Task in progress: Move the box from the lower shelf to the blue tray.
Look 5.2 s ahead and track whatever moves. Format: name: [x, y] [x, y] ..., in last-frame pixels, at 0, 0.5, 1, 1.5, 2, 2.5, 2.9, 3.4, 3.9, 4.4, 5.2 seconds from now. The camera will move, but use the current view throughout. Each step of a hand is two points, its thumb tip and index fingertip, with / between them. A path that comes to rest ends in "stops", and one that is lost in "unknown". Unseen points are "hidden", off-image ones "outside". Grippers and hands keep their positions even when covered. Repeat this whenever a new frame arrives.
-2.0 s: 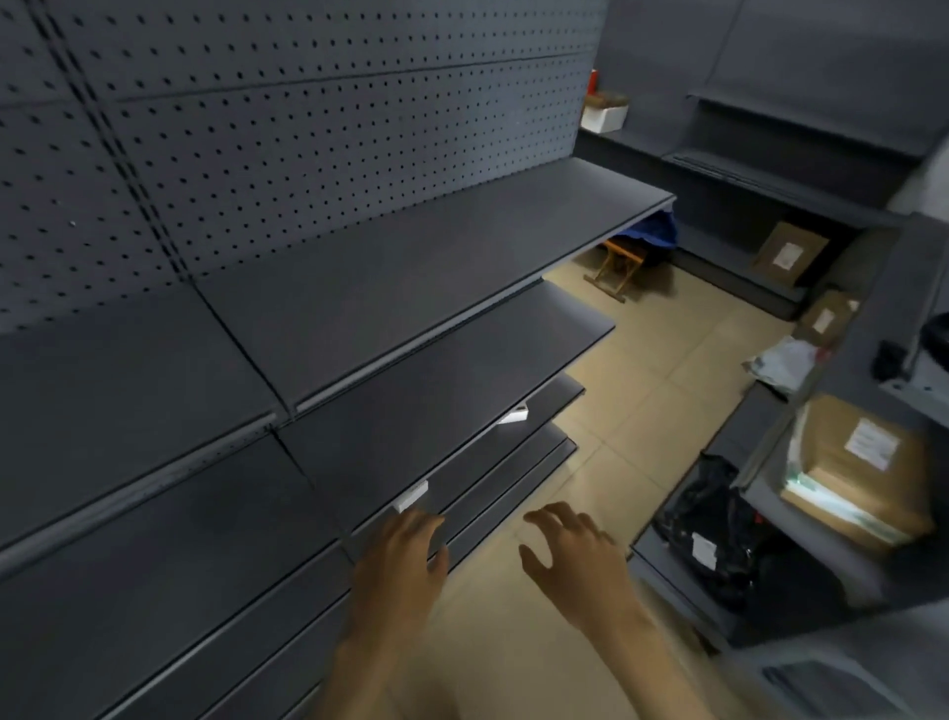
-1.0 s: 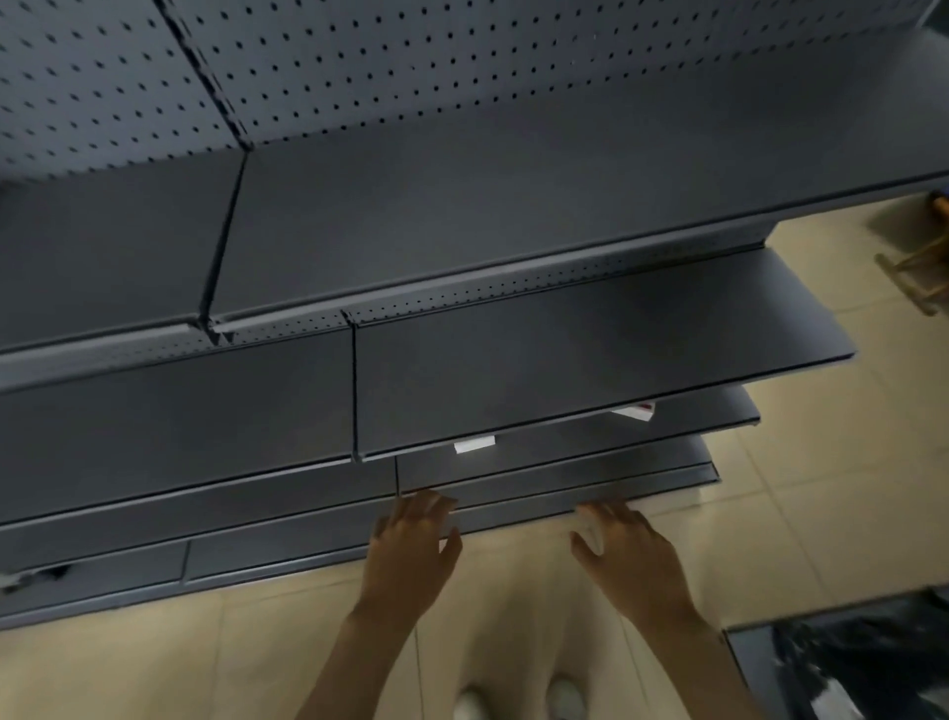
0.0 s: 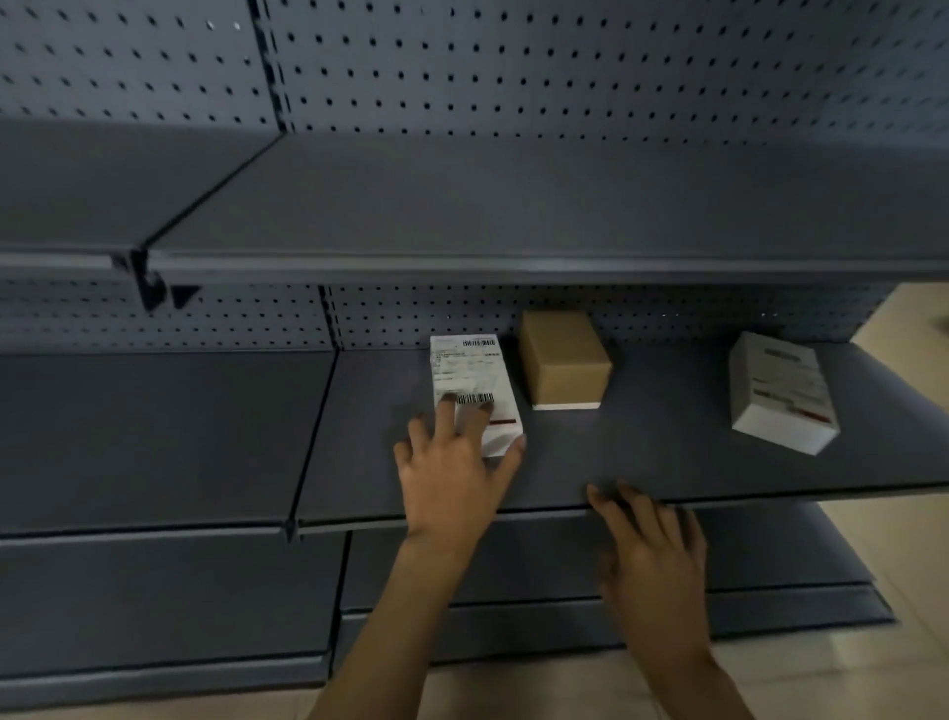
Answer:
white box with shipping label: [474, 389] [453, 388] [414, 409] [416, 413] [419, 414] [418, 414] [418, 414] [420, 405] [389, 411] [87, 539] hidden
brown cardboard box with label: [564, 358] [564, 358] [564, 358] [562, 360] [579, 425] [573, 422] [598, 441] [607, 437] [557, 431] [409, 477] hidden
left hand: [516, 440]/[483, 408] [497, 443]/[465, 396] [457, 462]/[436, 415] [457, 465]/[435, 420] [459, 465]/[437, 421] [458, 466]/[436, 421] [457, 466]/[435, 422] [464, 449]/[431, 401] [427, 474]/[406, 419] outside/[149, 552] unknown
right hand: [606, 570]/[599, 496] [596, 534]/[598, 497] [562, 443]/[561, 405] [553, 370]/[568, 341] [635, 393]/[635, 392] [604, 397]/[612, 379] [614, 431]/[611, 410] [572, 469]/[607, 412] [535, 463]/[559, 398] [383, 615]/[422, 448] unknown

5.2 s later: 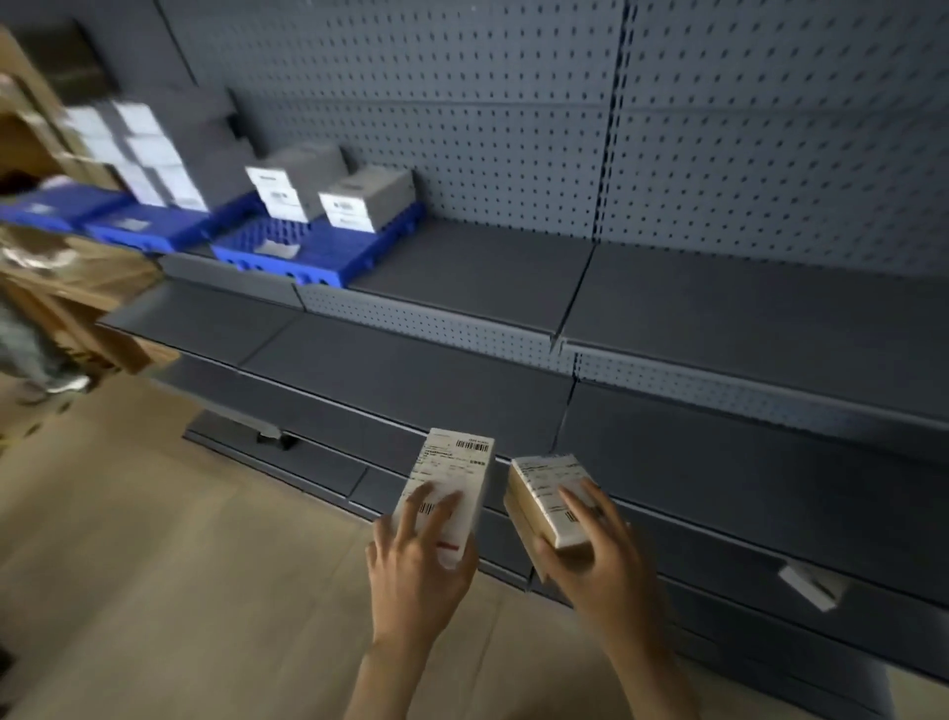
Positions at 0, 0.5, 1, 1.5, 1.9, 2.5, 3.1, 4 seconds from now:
white box with shipping label: [446, 491] [305, 421] [146, 344] [117, 218] [123, 97] [183, 82] [160, 86] [158, 93]
brown cardboard box with label: [552, 509] [374, 427] [177, 339] [156, 227] [162, 177] [165, 159] [104, 169] outside
left hand: [473, 549]/[457, 498] [323, 473]/[292, 426] [128, 381]/[105, 342] [95, 240]/[77, 205] [94, 114]/[81, 84] [144, 87]/[148, 69] [117, 93]/[116, 64] outside
right hand: [539, 541]/[561, 489] [365, 459]/[392, 398] [163, 371]/[194, 313] [143, 249]/[175, 208] [149, 194]/[177, 162] [152, 176]/[172, 143] [92, 190]/[108, 152] outside

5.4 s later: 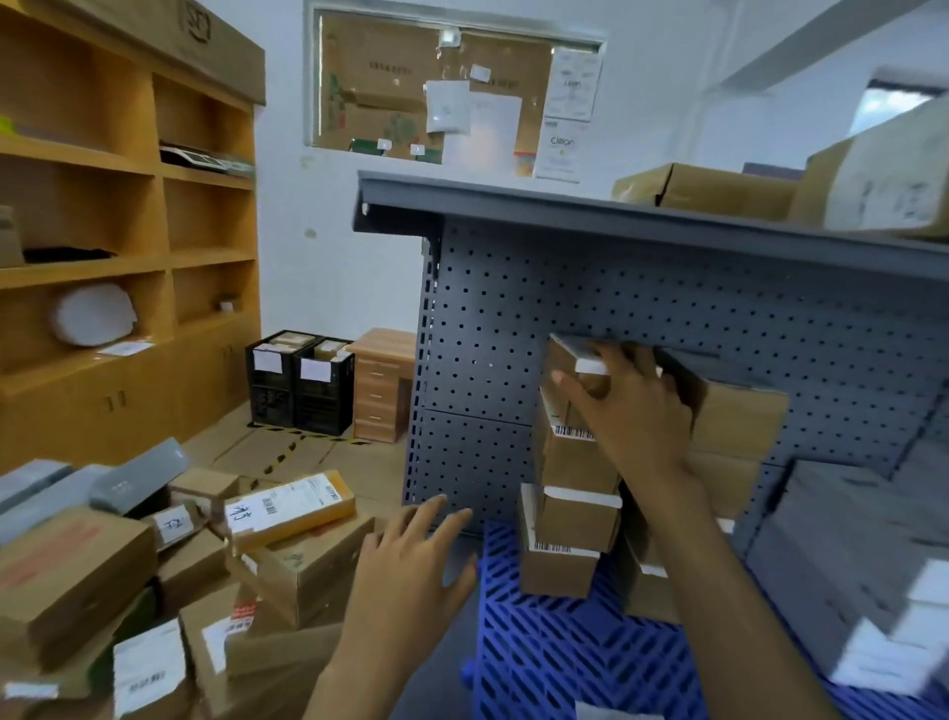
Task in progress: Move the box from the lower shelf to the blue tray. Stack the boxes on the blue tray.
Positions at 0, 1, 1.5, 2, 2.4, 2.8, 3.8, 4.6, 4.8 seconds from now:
brown cardboard box with label: [590, 377] [612, 395] stops
left hand: [478, 556]/[471, 511] outside outside outside outside outside outside outside outside
right hand: [558, 373]/[597, 344] outside outside unknown

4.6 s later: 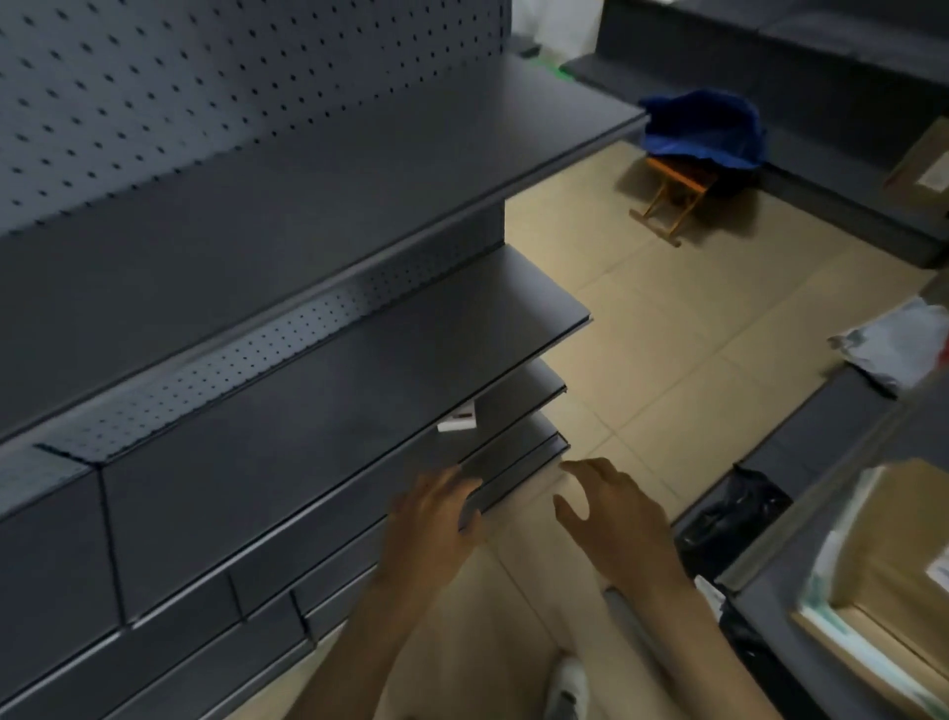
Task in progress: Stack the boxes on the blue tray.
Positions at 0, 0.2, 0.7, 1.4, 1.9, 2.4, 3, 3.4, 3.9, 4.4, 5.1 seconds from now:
white box with shipping label: [457, 419] [457, 419] [457, 419] [459, 404] [446, 491] [324, 580] outside hidden hidden hidden hidden
left hand: [479, 508]/[480, 476] [488, 504]/[488, 478] [483, 451]/[474, 427] [477, 431]/[469, 409] [469, 533]/[457, 503] [370, 645]/[340, 598] outside unknown
right hand: [557, 496]/[562, 462] [565, 489]/[568, 466] [553, 483]/[554, 466] [546, 482]/[546, 463] [534, 536]/[532, 509] [464, 588]/[451, 547] outside unknown

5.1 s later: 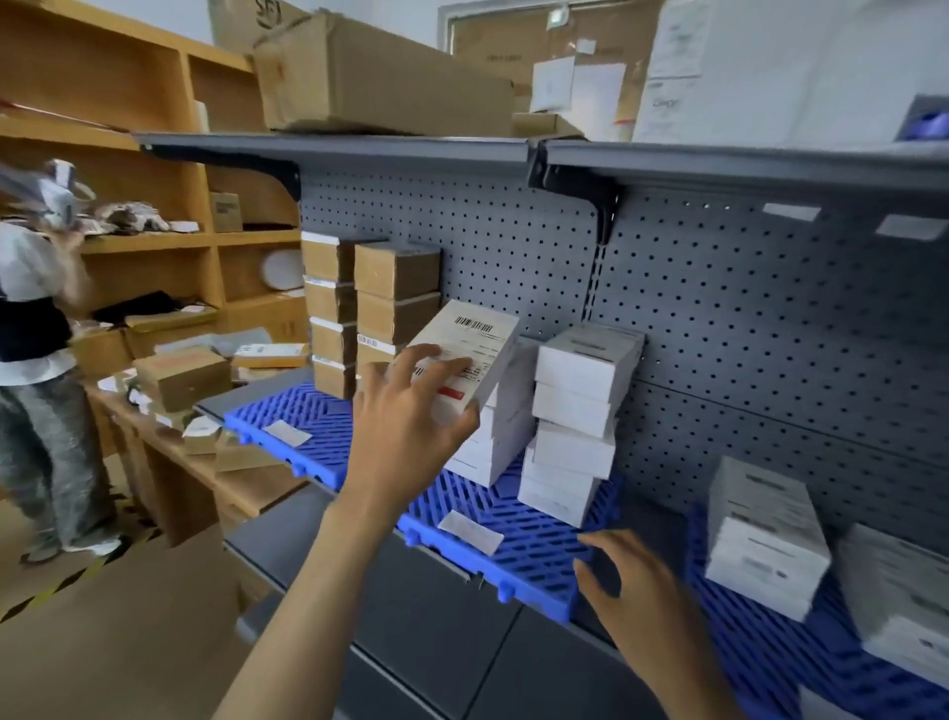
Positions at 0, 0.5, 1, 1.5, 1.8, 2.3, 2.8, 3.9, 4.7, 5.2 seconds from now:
white box with shipping label: [461, 358] [497, 321] [505, 332] [485, 335] stops
white carton: [513, 367] [513, 367] [513, 367] [513, 367] [513, 367] [513, 367] [513, 367] [474, 394] [484, 391] [484, 391]
white carton: [501, 411] [501, 411] [501, 411] [501, 411] [501, 411] [501, 411] [501, 411] [461, 422] stops
white carton: [486, 453] [486, 453] [486, 453] [486, 453] [486, 453] [486, 453] [463, 453] [439, 449] [448, 452] [448, 451]
left hand: [472, 400]/[459, 359] [504, 344]/[490, 321] [510, 344]/[497, 327] [455, 387]/[451, 327] [408, 443]/[409, 377] [443, 441]/[432, 397] [470, 450]/[465, 418] [443, 431]/[445, 399] [451, 423]/[455, 408] [449, 421]/[454, 412]
right hand: [573, 553]/[575, 524] [570, 516]/[574, 500] [564, 506]/[571, 487] [531, 539]/[551, 520] [469, 546]/[491, 526] [462, 473]/[493, 449] [479, 456]/[484, 451] [467, 447]/[484, 424] [485, 444]/[497, 432] [484, 443]/[497, 432]

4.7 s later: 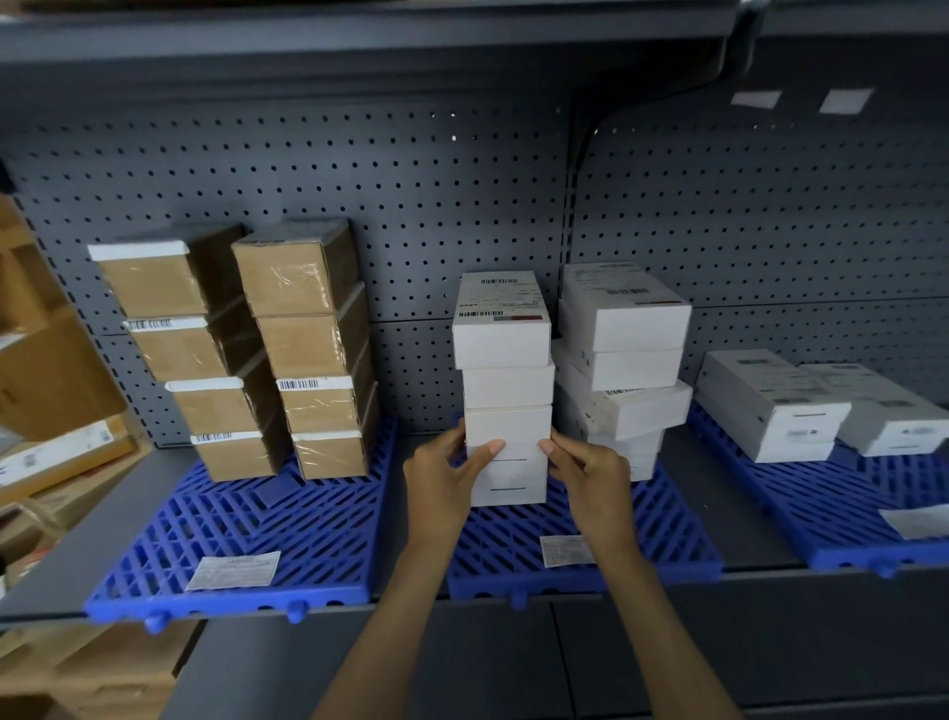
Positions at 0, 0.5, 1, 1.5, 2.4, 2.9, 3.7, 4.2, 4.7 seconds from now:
left hand: [498, 442]/[479, 420] [496, 440]/[482, 425] [499, 476]/[482, 448] [496, 477]/[484, 484] [490, 408]/[470, 382] [489, 409]/[465, 383] [489, 362]/[464, 341] [481, 438]/[459, 419] [629, 482]/[608, 434]
right hand: [546, 446]/[546, 426] [543, 445]/[543, 425] [540, 466]/[538, 448] [539, 473]/[553, 489] [540, 407]/[546, 374] [543, 405]/[545, 379] [545, 362]/[551, 337] [573, 425]/[573, 397] [685, 468]/[680, 459]

